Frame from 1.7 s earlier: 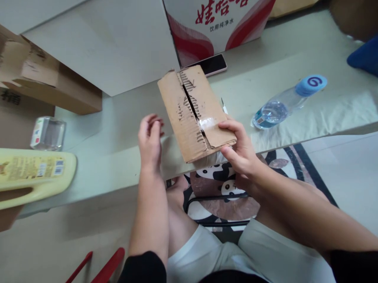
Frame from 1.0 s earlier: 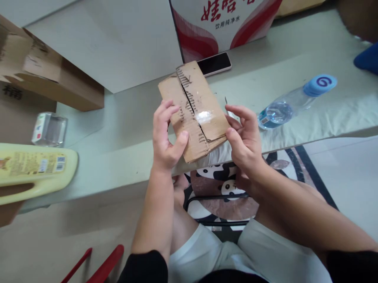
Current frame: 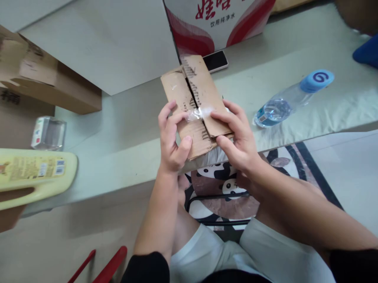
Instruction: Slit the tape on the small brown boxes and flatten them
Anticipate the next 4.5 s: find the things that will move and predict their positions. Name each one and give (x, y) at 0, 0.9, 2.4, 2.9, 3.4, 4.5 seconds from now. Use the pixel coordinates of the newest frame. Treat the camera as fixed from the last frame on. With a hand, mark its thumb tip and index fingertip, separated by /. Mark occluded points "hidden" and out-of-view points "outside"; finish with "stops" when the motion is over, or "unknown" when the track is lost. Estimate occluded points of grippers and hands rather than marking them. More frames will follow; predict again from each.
white utility knife: hidden hidden (228, 111) (250, 91) hidden (219, 163)
left hand: (193, 141)/(190, 117) (184, 135)/(195, 125) (182, 133)/(196, 122) (182, 134)/(195, 122) (186, 134)/(198, 123) (186, 133)/(198, 124)
right hand: (217, 138)/(210, 118) (212, 142)/(209, 123) (232, 116)/(232, 105) (238, 106)/(227, 98) unknown

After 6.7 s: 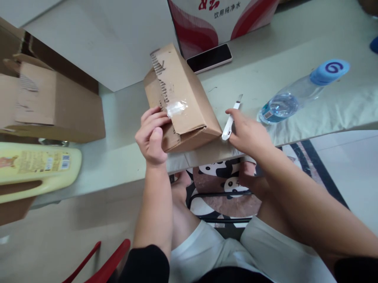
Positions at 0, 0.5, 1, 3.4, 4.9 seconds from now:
small brown cardboard box: (182, 101) (177, 102) (176, 101) (185, 109) outside
white utility knife: (232, 119) (228, 121) (227, 135) stops
left hand: (160, 129)/(172, 120) (128, 126)/(158, 126) (129, 119)/(152, 121) (119, 117)/(139, 115) (101, 131)/(115, 127)
right hand: (230, 131)/(227, 112) (232, 130)/(225, 118) (212, 139)/(208, 128) (254, 100)/(240, 101) outside

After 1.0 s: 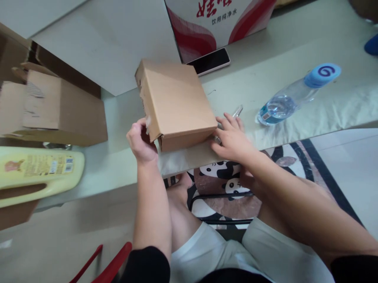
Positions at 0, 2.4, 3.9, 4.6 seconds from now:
small brown cardboard box: (176, 105) (185, 112) outside hidden
left hand: (131, 123)/(153, 124) (122, 121)/(141, 119) (105, 134)/(118, 131) (97, 137)/(109, 133)
right hand: (212, 141)/(208, 130) (251, 103)/(238, 104) outside outside/(324, 3)

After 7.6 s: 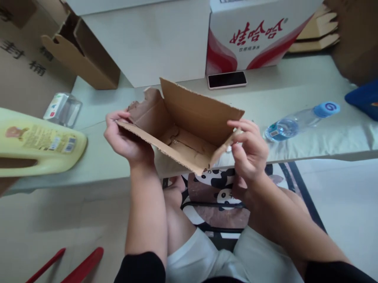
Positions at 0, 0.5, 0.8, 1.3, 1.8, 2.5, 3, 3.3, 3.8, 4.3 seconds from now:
small brown cardboard box: (183, 127) (198, 125) (194, 130) (196, 128) (194, 127) (200, 129) (197, 126) (184, 108) (187, 85) (216, 106)
left hand: (105, 122)/(126, 121) (146, 113)/(162, 119) (159, 106)/(166, 117) (163, 105)/(167, 107) (172, 116)/(165, 102) (174, 116)/(172, 107) (164, 119)/(168, 112) (144, 115)/(164, 132) (166, 113)/(173, 118) (199, 140)/(201, 153)
right hand: (230, 145)/(228, 148) (236, 146)/(267, 110) (239, 147)/(242, 128) (239, 146)/(241, 130) (250, 148)/(240, 134) (245, 150)/(239, 133) (251, 141)/(247, 113) (233, 134)/(219, 134) (234, 152)/(225, 119) (251, 145)/(234, 123)

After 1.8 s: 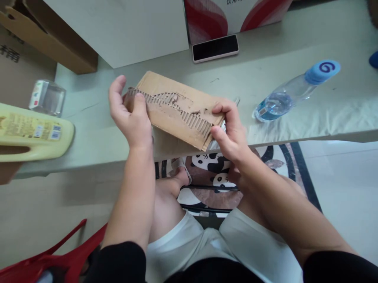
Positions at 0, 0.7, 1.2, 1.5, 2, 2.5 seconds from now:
small brown cardboard box: (176, 110) (174, 112) (175, 109) (165, 87) (162, 55) (199, 80)
left hand: (137, 97)/(122, 79) (139, 96)/(138, 86) (129, 101)/(134, 93) (112, 98)/(140, 116) (126, 93)/(140, 99) (174, 124)/(179, 138)
right hand: (213, 129)/(210, 114) (211, 132)/(208, 112) (220, 122)/(221, 88) (205, 115)/(197, 116) (198, 135)/(193, 97) (212, 126)/(203, 102)

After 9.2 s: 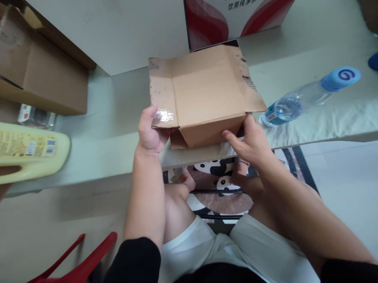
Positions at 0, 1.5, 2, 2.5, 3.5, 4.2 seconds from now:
small brown cardboard box: (204, 96) (172, 87) (206, 72) outside hidden hidden
small brown cardboard box: (43, 69) (43, 69) (43, 69) (43, 69) (43, 69) (51, 72)
left hand: (150, 100)/(169, 103) (122, 98)/(142, 102) (104, 104)/(119, 102) (110, 104)/(121, 108) (67, 126)/(69, 132) (43, 147)/(57, 149)
right hand: (222, 133)/(230, 119) (256, 110)/(254, 100) (285, 114)/(277, 122) outside (169, 27)/(165, 32) (28, 97)/(28, 98)

